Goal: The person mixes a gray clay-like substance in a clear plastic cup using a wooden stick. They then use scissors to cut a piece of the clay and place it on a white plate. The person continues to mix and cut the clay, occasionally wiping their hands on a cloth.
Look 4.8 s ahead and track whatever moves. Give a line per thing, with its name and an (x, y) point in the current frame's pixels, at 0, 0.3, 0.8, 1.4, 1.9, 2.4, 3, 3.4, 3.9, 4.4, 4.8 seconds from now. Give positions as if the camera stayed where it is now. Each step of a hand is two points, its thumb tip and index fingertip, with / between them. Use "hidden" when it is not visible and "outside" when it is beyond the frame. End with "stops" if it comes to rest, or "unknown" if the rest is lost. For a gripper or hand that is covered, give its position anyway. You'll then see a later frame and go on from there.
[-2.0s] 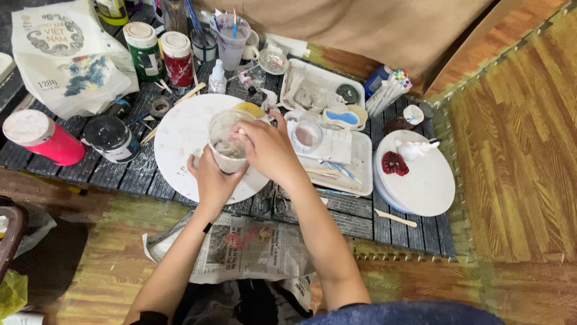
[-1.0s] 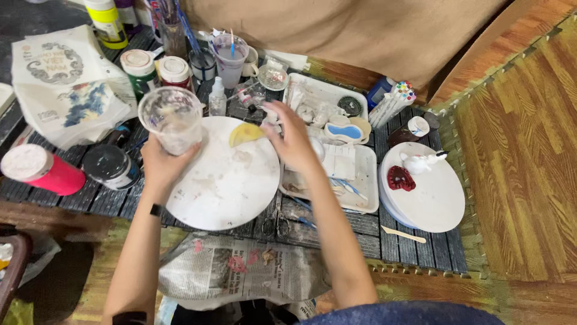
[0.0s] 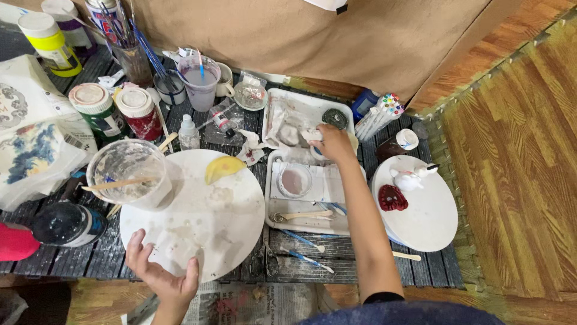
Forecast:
smaller gray clay lump: (312, 135) (295, 172) (233, 231) (218, 232) (210, 233) (212, 233) (202, 233) (204, 230) (212, 228) (209, 227) (206, 228)
larger gray clay lump: (288, 134) (288, 134) (288, 134) (288, 134) (294, 130) (303, 123) (224, 215) stops
clay-smeared clear plastic wrapper: (291, 126) (291, 126) (291, 126) (291, 126) (291, 126) (291, 126) (291, 126) (291, 126) (288, 127) (285, 127) (275, 136)
left hand: (193, 255)/(150, 243) (227, 254)/(213, 229) (235, 241)/(226, 214) (214, 227)/(212, 215) (218, 229)/(209, 213) (218, 231)/(210, 215) (214, 232)/(196, 223) (220, 233)/(197, 216) (228, 236)/(209, 215) (225, 238)/(205, 216) (223, 235)/(203, 216)
right hand: (309, 143)/(318, 127) (293, 184)/(299, 164) (241, 246)/(246, 214) (221, 225)/(224, 220) (296, 129)/(301, 118) (305, 115)/(309, 109) (215, 222)/(219, 197) (226, 240)/(234, 206) (299, 132)/(292, 125) (292, 130)/(289, 129) (267, 127)/(261, 115)

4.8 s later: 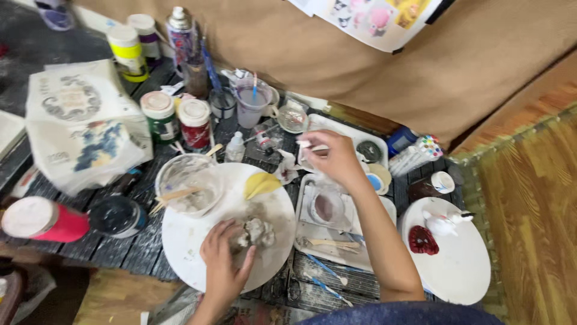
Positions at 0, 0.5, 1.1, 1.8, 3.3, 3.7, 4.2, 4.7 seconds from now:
blue and white peanut-shaped sponge: (373, 182) (373, 182) (373, 182) (373, 182) (370, 173) (407, 200) outside outside
clay-smeared clear plastic wrapper: (317, 162) (317, 165) (319, 153) (323, 155) (332, 162) stops
left hand: (254, 249)/(238, 229) (250, 252)/(237, 231) (255, 251)/(241, 227) (256, 251)/(241, 228) (256, 251)/(239, 229) (254, 258)/(240, 236) outside (373, 307)/(381, 299)
right hand: (308, 153)/(304, 141) (304, 150)/(302, 139) (323, 160)/(319, 155) (332, 161)/(327, 155) (355, 166)/(371, 166) (411, 203)/(405, 194) outside outside

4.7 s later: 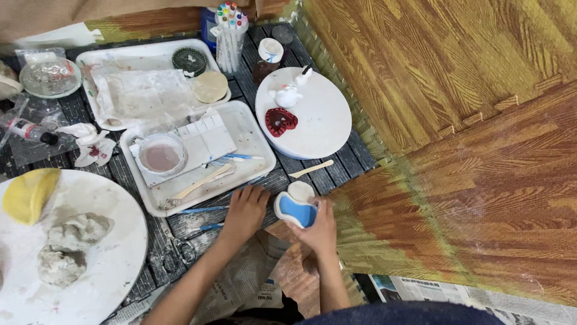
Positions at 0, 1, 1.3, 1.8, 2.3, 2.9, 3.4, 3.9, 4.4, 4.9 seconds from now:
blue and white peanut-shaped sponge: (296, 210) (287, 186) stops
clay-smeared clear plastic wrapper: (144, 94) (144, 94) (144, 94) (144, 94) (132, 87) (106, 75) (70, 55) (9, 175) outside outside
flat wooden sculpting knife: (311, 169) (214, 176) (202, 184) (194, 206) stops
left hand: (264, 205)/(267, 194) (212, 195)/(210, 189) (182, 200)/(181, 195) (107, 161)/(101, 150) (105, 105)/(92, 102) (56, 97)/(50, 95) outside outside unknown
right hand: (287, 222)/(313, 203) (279, 196)/(305, 188) (273, 188)/(299, 177) (190, 113)/(189, 104) (168, 108)/(169, 104) (193, 102)/(192, 97) (195, 92)/(192, 84) (85, 78)/(72, 83) outside outside

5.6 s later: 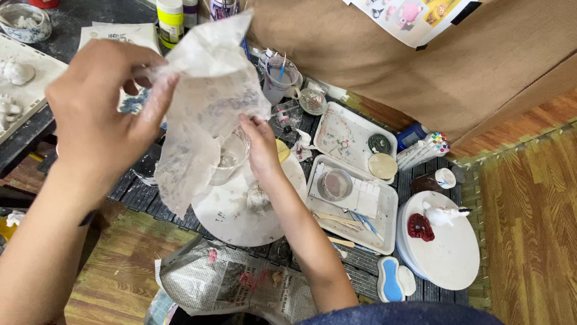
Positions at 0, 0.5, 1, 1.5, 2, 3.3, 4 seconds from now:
clay-smeared clear plastic wrapper: (209, 104) (220, 101) (221, 114) (364, 137) (356, 138) (350, 135) (350, 135)
small clear cup of murky water: (335, 184) (335, 184) (335, 184) (335, 184) (335, 184) (402, 200) (386, 215)
left hand: (164, 75)/(152, 72) (187, 85)/(174, 83) (161, 70)/(152, 65) (305, 162)/(304, 143) (306, 176)/(308, 162) (316, 265)/(324, 253) (290, 258)/(297, 245)
right hand: (243, 117)/(240, 119) (247, 123)/(241, 124) (283, 114)/(281, 106) (406, 142)/(406, 139) (390, 138)/(389, 138) (389, 212)/(416, 184) (380, 229)/(394, 199)

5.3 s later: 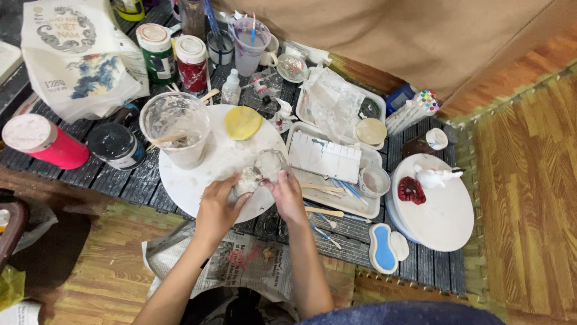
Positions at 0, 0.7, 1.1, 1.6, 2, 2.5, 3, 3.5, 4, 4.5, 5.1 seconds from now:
large clear plastic mixing cup: (178, 129) (183, 128) (218, 158) (219, 163) (216, 164) (211, 168) (225, 202) stops
wooden stirring stick: (168, 138) (174, 137) (207, 169) (211, 166) (210, 165) (206, 164) (205, 172) (209, 157) (222, 167) (223, 162) (241, 154)
larger gray clay lump: (270, 164) (281, 170) (280, 171) (281, 171) (281, 173) (279, 174) (279, 178) (273, 163) (279, 158) (275, 153) hidden
left hand: (250, 196)/(237, 175) (202, 161)/(179, 137) (232, 187)/(205, 157) (235, 186)/(211, 159) (232, 181)/(213, 162) (240, 172)/(185, 153) (220, 185)/(180, 154) (213, 156)/(208, 147) (226, 173)/(224, 164) (227, 161)/(225, 152) (246, 195)/(228, 151)
right hand: (283, 172)/(272, 163) (286, 175)/(279, 163) (286, 175)/(277, 165) (285, 176)/(279, 164) (285, 177)/(280, 165) (282, 181)/(278, 168) (282, 182)/(278, 168) (267, 168)/(277, 149) (275, 160)/(284, 145) (274, 151)/(287, 133) (245, 171)/(248, 161)

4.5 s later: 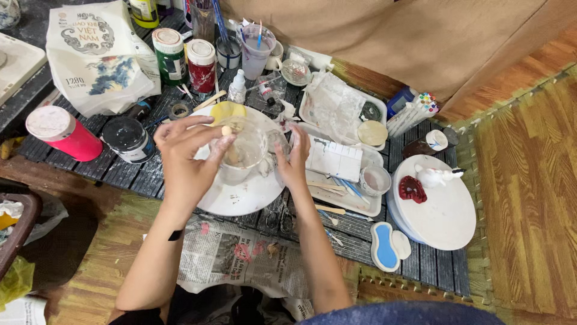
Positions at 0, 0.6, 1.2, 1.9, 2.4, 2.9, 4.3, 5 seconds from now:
large clear plastic mixing cup: (240, 149) (240, 149) (230, 151) (230, 149) (228, 152) (231, 153) (237, 163) (235, 161)
wooden stirring stick: (229, 142) (245, 136) (245, 150) (238, 142) (227, 150) (240, 134) (247, 149) (241, 151)
larger gray clay lump: (278, 143) hidden hidden hidden hidden hidden (263, 170) hidden
left hand: (233, 142)/(231, 133) (249, 175)/(234, 132) (251, 176)/(226, 144) stops
right hand: (277, 142)/(289, 124) (250, 152)/(252, 143) (250, 138)/(255, 134) (250, 131)/(255, 128) (225, 142)/(231, 138) (244, 123)/(248, 123) (251, 134)/(255, 132) (241, 142)/(244, 139)

